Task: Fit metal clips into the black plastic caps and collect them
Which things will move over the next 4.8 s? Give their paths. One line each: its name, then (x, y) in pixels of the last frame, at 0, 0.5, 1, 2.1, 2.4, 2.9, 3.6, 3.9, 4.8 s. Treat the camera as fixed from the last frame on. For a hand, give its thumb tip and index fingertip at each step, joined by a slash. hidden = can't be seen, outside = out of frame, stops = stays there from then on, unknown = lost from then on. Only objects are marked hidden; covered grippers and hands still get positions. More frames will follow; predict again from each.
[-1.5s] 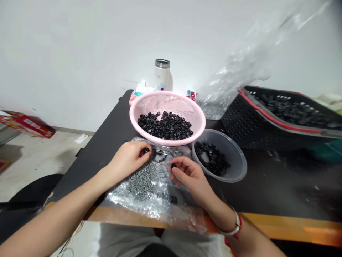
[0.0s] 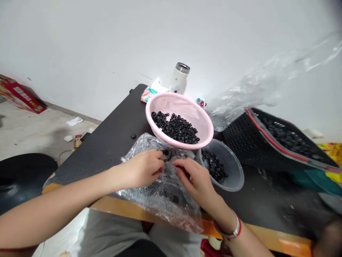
small metal clip: hidden hidden hidden hidden hidden (164, 170) (170, 166) (173, 174) (173, 174)
left hand: (158, 170)/(161, 173) (159, 173)/(157, 177) (158, 174)/(155, 179) (163, 166)/(162, 169) (163, 166)/(161, 169) (162, 166)/(161, 170) (166, 165)/(168, 166) (174, 172)/(171, 173) (172, 175)/(178, 172)
right hand: (178, 168)/(172, 166) (172, 196)/(164, 199) (175, 185)/(172, 185) (173, 174)/(169, 170) (172, 180)/(165, 175) (173, 180)/(165, 172) (175, 175)/(172, 169) (180, 176)/(171, 169) (181, 177)/(172, 172)

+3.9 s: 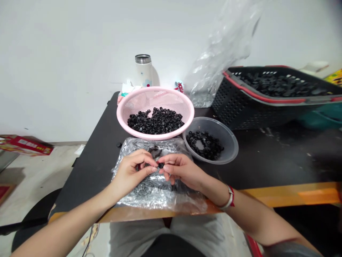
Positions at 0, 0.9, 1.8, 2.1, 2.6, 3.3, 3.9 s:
black plastic cap: (161, 166) (160, 167) (165, 160) (165, 160) (164, 162) (163, 163) (163, 164)
left hand: (157, 165)/(155, 167) (158, 168)/(161, 163) (157, 163)/(163, 153) (156, 163)/(159, 156) (159, 166)/(160, 160) stops
right hand: (162, 167)/(157, 163) (162, 168)/(157, 166) (165, 162)/(162, 158) (164, 165)/(161, 159) (164, 165)/(161, 160) (164, 165)/(161, 161) (162, 168)/(164, 165)

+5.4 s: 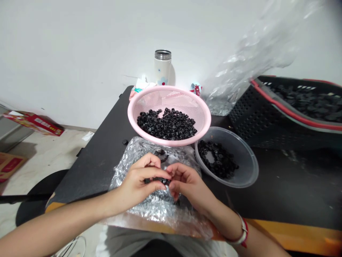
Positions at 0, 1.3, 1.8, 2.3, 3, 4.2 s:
black plastic cap: (167, 182) (166, 194) (179, 167) (174, 169) hidden hidden
left hand: (167, 184)/(170, 178) (163, 197)/(173, 180) (151, 161)/(158, 156) (154, 163)/(159, 159) (151, 156)/(156, 153) (161, 177)/(160, 177)
right hand: (166, 185)/(165, 174) (168, 195)/(163, 197) (185, 169)/(175, 164) (179, 173)/(169, 168) (223, 156)/(214, 145) (205, 168)/(200, 164)

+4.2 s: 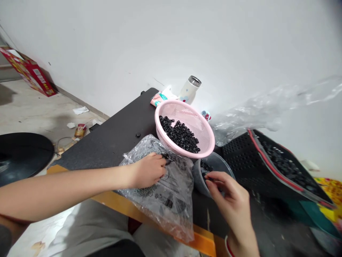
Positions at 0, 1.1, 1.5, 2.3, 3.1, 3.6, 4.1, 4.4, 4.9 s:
black plastic cap: (205, 176) (173, 175) (177, 174) (177, 176) (176, 180) (176, 177) (183, 175) (182, 175) (180, 176)
small metal clip: hidden hidden hidden (171, 168) (171, 179) (173, 176) hidden hidden hidden
left hand: (160, 177)/(159, 177) (163, 166)/(161, 169) (163, 163)/(164, 165) (169, 168)/(168, 168) (169, 177)/(168, 179) (169, 173)/(171, 171) (167, 162)/(172, 160) (177, 134)/(177, 134) (175, 133)/(177, 135)
right hand: (208, 181)/(206, 177) (173, 175)/(170, 173) (178, 174)/(172, 169) (177, 178)/(174, 173) (177, 183)/(173, 177) (179, 179)/(174, 175) (186, 178)/(181, 173) (184, 178)/(180, 173) (182, 179)/(178, 174)

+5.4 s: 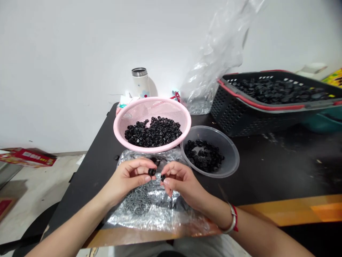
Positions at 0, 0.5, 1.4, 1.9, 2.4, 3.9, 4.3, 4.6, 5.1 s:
black plastic cap: (163, 178) (162, 179) (162, 182) (160, 181) (160, 183) (161, 183) (161, 185) (160, 191) (161, 190)
black plastic cap: (152, 172) (157, 180) (158, 180) (157, 178) (157, 181) (158, 183) (159, 184) (158, 191) (157, 190)
left hand: (152, 177)/(155, 167) (157, 184)/(159, 177) (160, 184)/(161, 179) (159, 182)/(160, 176) (160, 186)/(162, 175) (157, 183)/(164, 178) (160, 189)/(165, 176) (159, 192)/(167, 181) (153, 193)/(166, 181)
right hand: (163, 181)/(163, 175) (159, 183)/(163, 177) (158, 188)/(163, 182) (160, 185)/(164, 176) (164, 183)/(156, 182) (159, 185)/(162, 175) (162, 186)/(156, 188) (161, 191)/(156, 195) (157, 192)/(156, 195)

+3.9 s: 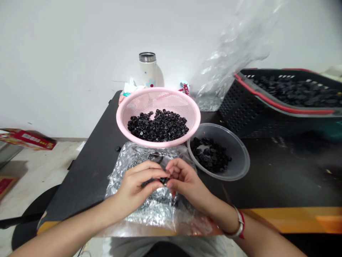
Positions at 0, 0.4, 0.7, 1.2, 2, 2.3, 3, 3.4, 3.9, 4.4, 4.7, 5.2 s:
black plastic cap: (166, 181) (166, 183) (164, 190) (165, 189) (165, 187) (164, 192) (162, 191) (162, 195) (159, 197) (166, 180) (169, 174) (173, 165)
black plastic cap: (162, 181) (164, 182) (163, 190) (163, 189) (162, 188) hidden hidden hidden hidden hidden hidden hidden
left hand: (162, 181)/(169, 176) (165, 188)/(171, 175) (164, 191)/(174, 181) (158, 192)/(174, 181) (163, 193)/(167, 176) (163, 196)/(168, 181) (161, 193)/(168, 182) (159, 196)/(168, 182) (159, 204)/(166, 189) (154, 171)/(158, 164) (164, 190)/(161, 180) (162, 190)/(161, 181)
right hand: (164, 184)/(167, 173) (169, 186)/(160, 187) (167, 192)/(160, 194) (163, 192)/(160, 194) (168, 188)/(158, 191) (166, 192)/(157, 196) (165, 193)/(156, 194) (164, 198)/(156, 197) (159, 201)/(157, 202) (173, 170)/(165, 166) (183, 169)/(170, 159) unknown

